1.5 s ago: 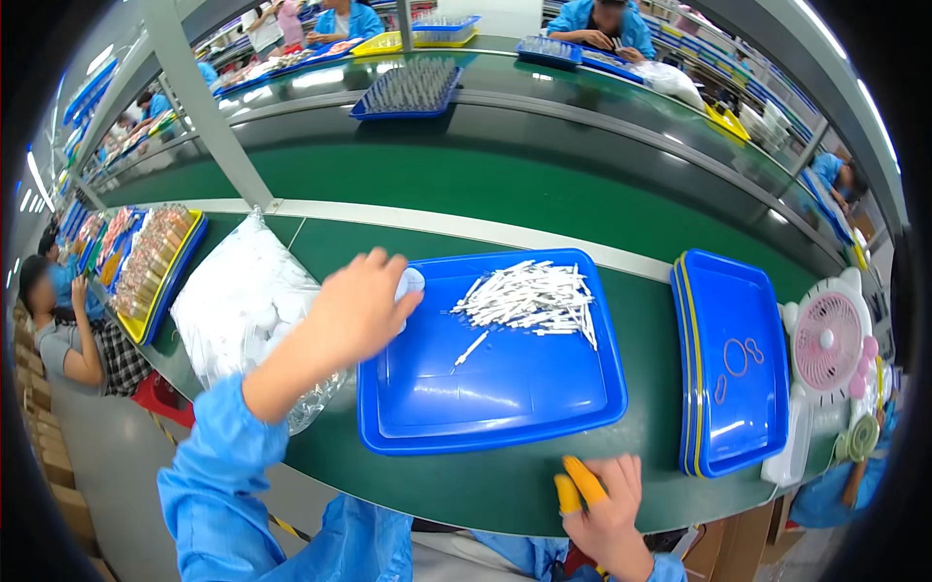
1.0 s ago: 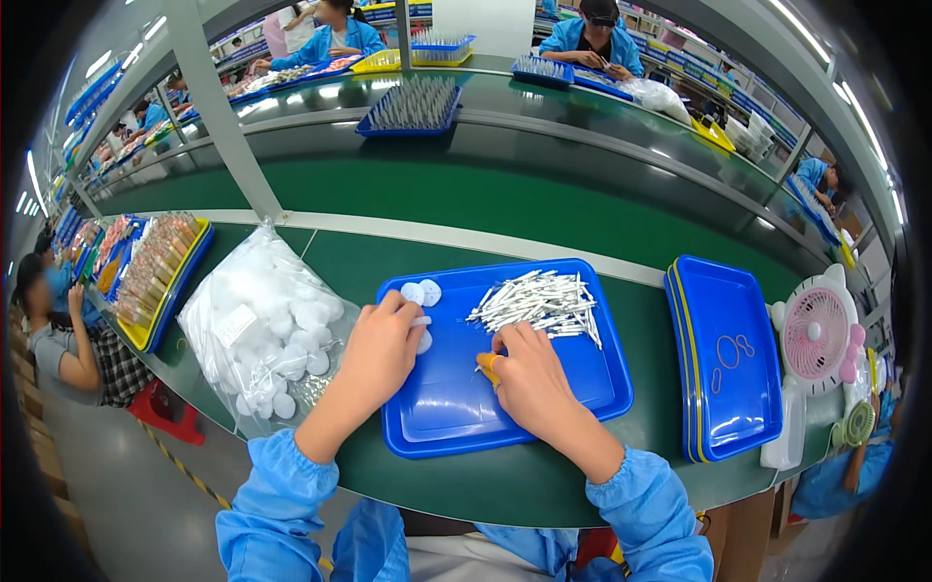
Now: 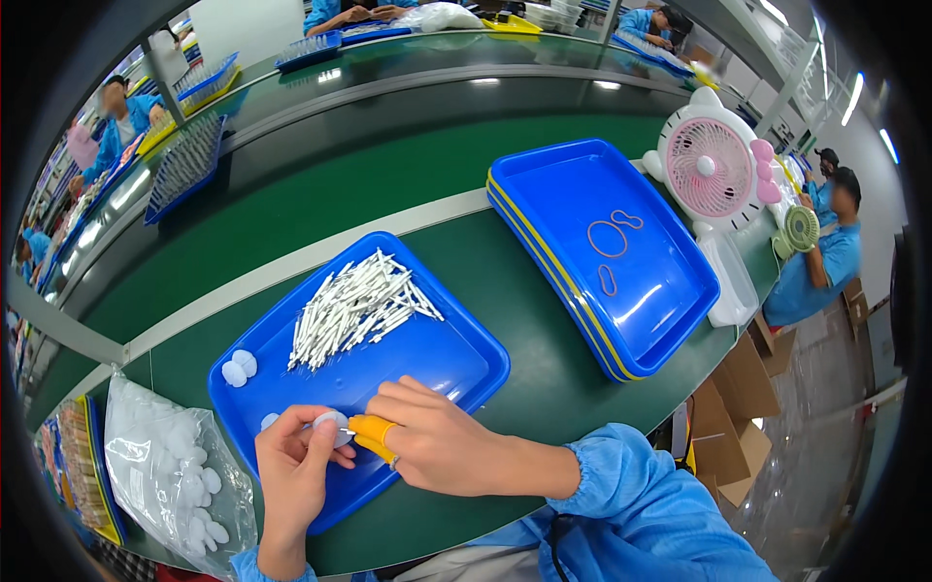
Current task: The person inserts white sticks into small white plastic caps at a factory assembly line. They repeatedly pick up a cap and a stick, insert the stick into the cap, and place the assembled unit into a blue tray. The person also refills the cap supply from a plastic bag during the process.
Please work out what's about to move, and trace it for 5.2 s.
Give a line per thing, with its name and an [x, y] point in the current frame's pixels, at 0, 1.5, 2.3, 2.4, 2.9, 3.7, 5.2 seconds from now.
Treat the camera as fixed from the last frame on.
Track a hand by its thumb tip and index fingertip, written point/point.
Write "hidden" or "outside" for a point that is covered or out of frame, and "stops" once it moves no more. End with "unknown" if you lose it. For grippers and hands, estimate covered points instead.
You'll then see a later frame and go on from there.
white round plastic cap: [331, 428] [315, 422] [324, 428] [329, 429] [335, 430] [332, 430] [305, 419]
white stick with metal tip: [351, 432] [395, 423] stops
orange rubber bands: [610, 243] [608, 251] [615, 269] [623, 287] [597, 327] [601, 240] hidden
left hand: [329, 418]/[335, 416] [309, 411]/[311, 411] [324, 426]/[322, 423] [327, 427]/[325, 425] [335, 426]/[332, 425] [331, 427]/[329, 426] [348, 473]/[335, 440]
right hand: [397, 457]/[365, 432] [634, 278]/[632, 263] [633, 277]/[620, 279] [655, 278]/[630, 285] [630, 319]/[611, 312] [626, 255]/[613, 240] [355, 455]/[341, 443]

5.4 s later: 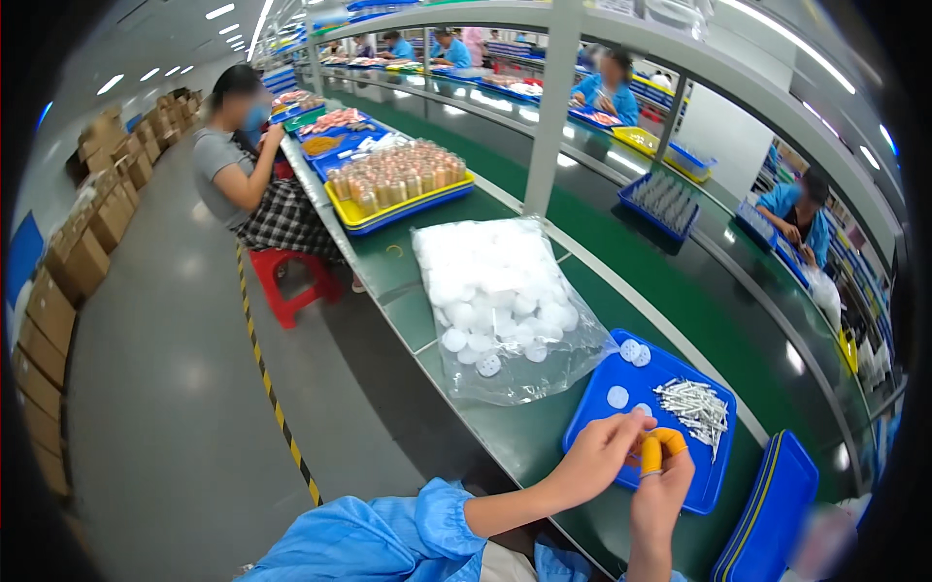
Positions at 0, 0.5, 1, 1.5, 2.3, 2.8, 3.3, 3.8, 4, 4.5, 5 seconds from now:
white round plastic cap: [642, 412] [642, 412] [642, 412] [642, 412] [642, 412] [642, 412] [642, 412] [642, 412] [642, 412] [654, 436] [658, 437]
white stick with metal tip: [661, 468] [661, 468] [661, 468] [661, 468] [661, 468] [661, 468] [661, 468] [661, 468] [652, 469] [674, 448] [670, 453]
orange rubber bands: [636, 451] [459, 394] [342, 341] [295, 252] [329, 355] hidden hidden hidden hidden hidden hidden
left hand: [640, 417]/[656, 426] [546, 383]/[555, 399] [338, 346]/[340, 354] [298, 256]/[298, 260] [326, 353]/[327, 350] [285, 184]/[305, 192] [270, 230]/[288, 225] [568, 397]/[570, 393] [620, 413]/[629, 396] [650, 441]/[654, 430] [650, 442]/[657, 436]
right hand: [642, 442]/[642, 436] [541, 453]/[547, 413] [562, 501]/[573, 475] [538, 526]/[559, 501] [534, 525]/[557, 501] [534, 528]/[561, 503] [522, 528]/[551, 502] [611, 511]/[623, 486] [653, 483]/[658, 465] [659, 483]/[670, 451] [652, 493]/[665, 461]

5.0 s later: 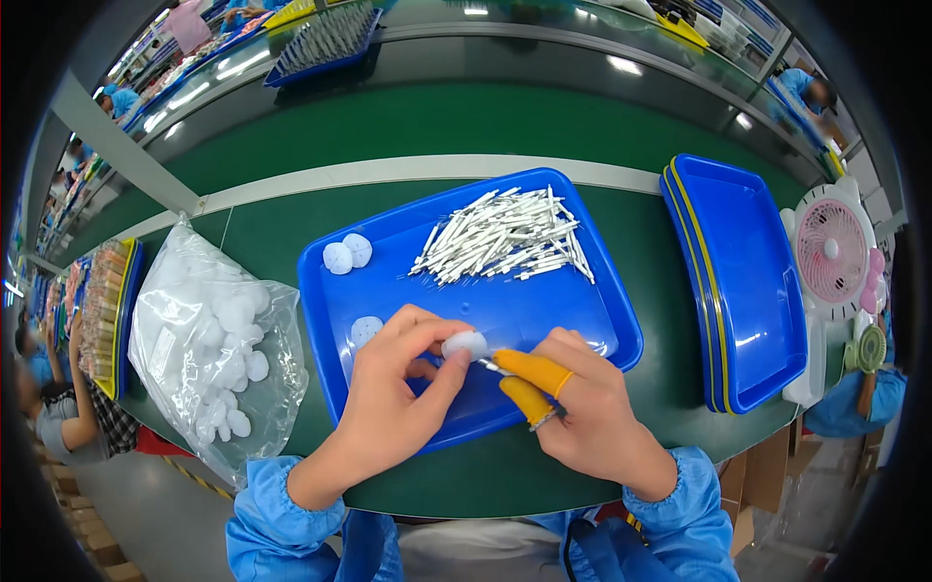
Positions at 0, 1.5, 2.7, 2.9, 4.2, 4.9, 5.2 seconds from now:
white stick with metal tip: [495, 367] [477, 374] hidden hidden [477, 395] [471, 382] [468, 376]
white stick with metal tip: hidden [531, 270] [479, 357] [478, 361] [490, 390] [483, 375] [480, 368]
left hand: [462, 355]/[468, 336] [446, 351]/[449, 335] [463, 365]/[456, 349] [463, 373]/[457, 354] [462, 360]/[463, 339] [460, 368]/[460, 354] [467, 373]/[461, 355]
right hand: [529, 407]/[505, 365] [557, 299]/[556, 284] [512, 400]/[496, 375] [509, 402]/[495, 377] [531, 397]/[496, 360] [513, 402]/[497, 375] [510, 395]/[494, 374]

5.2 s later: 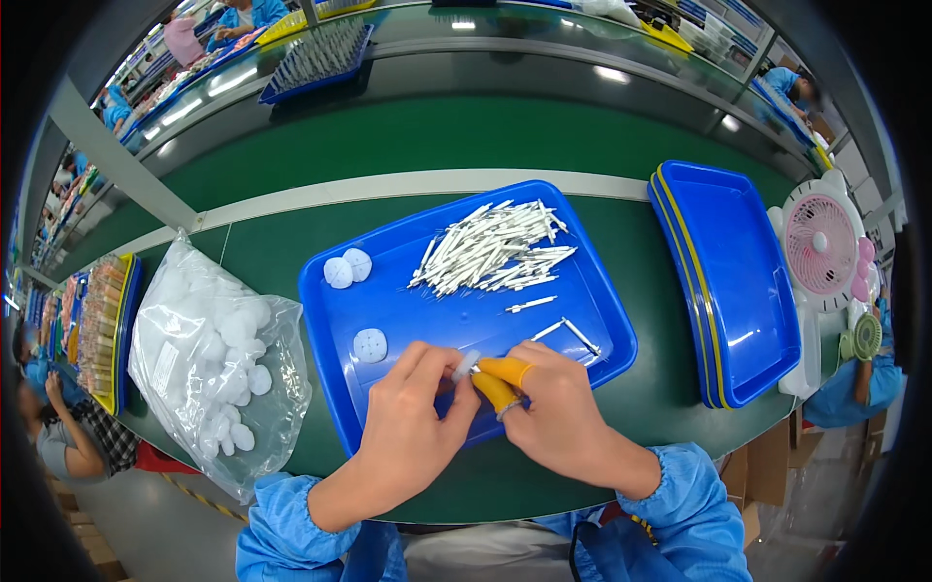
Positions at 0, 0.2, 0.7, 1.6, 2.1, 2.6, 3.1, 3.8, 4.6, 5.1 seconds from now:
white round plastic cap: [466, 365] [444, 343] [470, 356] [464, 355] [479, 362] [481, 368] [469, 352] [470, 354] [480, 365] [488, 373]
white stick with metal tip: [470, 383] [468, 380] [487, 397] [492, 386] hidden hidden hidden hidden hidden hidden
white stick with metal tip: [480, 376] [478, 372] [495, 390] [498, 383] hidden hidden hidden hidden hidden hidden
white stick with metal tip: [480, 370] [481, 369] [504, 383] [500, 379] hidden hidden hidden hidden hidden hidden
white stick with metal tip: [546, 332] [536, 337] [506, 362] [491, 360] [496, 370] [493, 374] hidden hidden hidden hidden
left hand: [467, 380]/[461, 363] [448, 356]/[444, 339] [475, 368]/[464, 355] [464, 371]/[460, 357] [484, 382]/[475, 361] [481, 389]/[476, 362] [480, 384]/[467, 327] [476, 387]/[463, 327] [479, 398]/[467, 332] [490, 403]/[480, 336]
right hand: [510, 401]/[494, 381] [570, 352]/[553, 332] [536, 387]/[513, 358] [533, 399]/[508, 365] [516, 394]/[499, 368] [518, 396]/[497, 369] [539, 406]/[504, 361] [535, 416]/[493, 382] [547, 403]/[502, 363] [533, 409]/[487, 371]

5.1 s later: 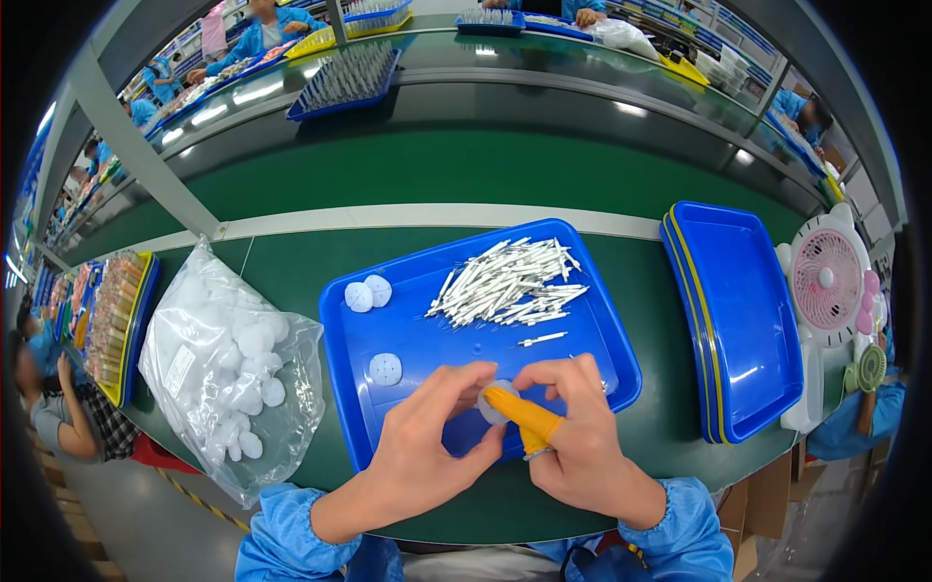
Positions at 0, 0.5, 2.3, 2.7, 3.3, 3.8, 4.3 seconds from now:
white round plastic cap: [498, 402] [493, 397] [497, 396] [524, 395] [682, 293] [754, 239] [753, 235]
white round plastic cap: [384, 370] [384, 370] [384, 370] [384, 370] [395, 372] [416, 376] [435, 368]
white stick with metal tip: hidden hidden [532, 408] [610, 357] [699, 284] [763, 232] [764, 225]
white stick with metal tip: hidden hidden [532, 411] [610, 360] [699, 287] [764, 234] [766, 227]
white stick with metal tip: hidden hidden [532, 403] [609, 352] [696, 280] [761, 228] [762, 221]
white stick with metal tip: hidden hidden [531, 406] [609, 356] [698, 284] [763, 231] [764, 223]
left hand: [498, 430]/[494, 366] [497, 427]/[489, 363] [492, 424]/[484, 347] [395, 366]/[379, 334] [408, 381]/[389, 360] [429, 379]/[412, 369] [442, 367]/[434, 362]
right hand: [539, 438]/[498, 400] [547, 436]/[515, 402] [528, 417]/[532, 389] [542, 400]/[536, 380] [700, 285]/[698, 273] [776, 229]/[778, 223] [597, 378]/[586, 361]

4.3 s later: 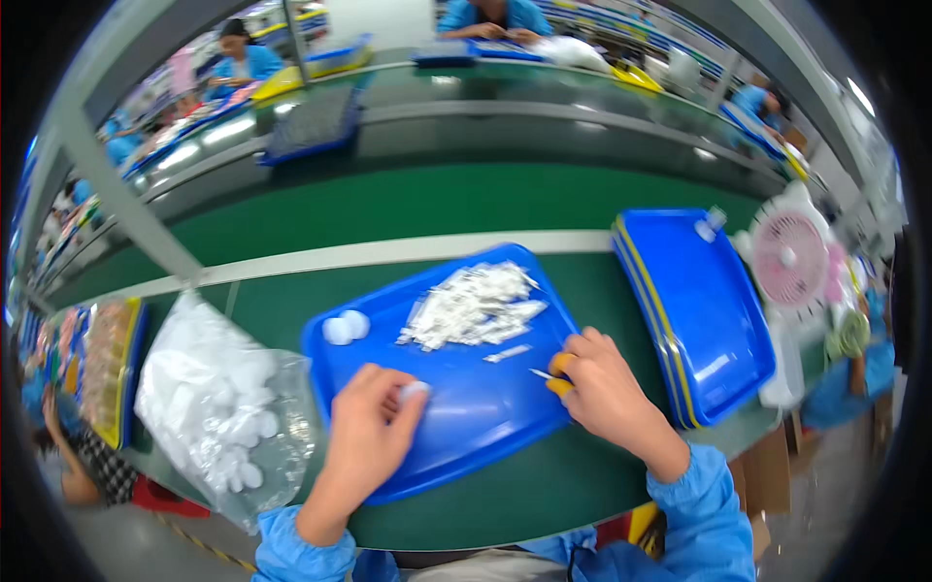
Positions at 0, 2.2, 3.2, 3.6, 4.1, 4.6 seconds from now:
white round plastic cap: [414, 391] [453, 406] [446, 398] [448, 400] [453, 404] [440, 393]
white stick with metal tip: [543, 375] [475, 410] [467, 424] [476, 432] [470, 424] [464, 416]
white stick with metal tip: [507, 352] [507, 352] [502, 360] [468, 416] stops
left hand: [420, 390]/[414, 387] [453, 422]/[445, 408] [443, 410]/[442, 395] [444, 412]/[448, 397] [451, 418]/[448, 405] [443, 409]/[437, 397]
right hand: [567, 387]/[555, 373] [508, 446]/[490, 420] [530, 374]/[514, 358] [510, 442]/[477, 416] [497, 439]/[472, 411] [507, 397]/[491, 381]

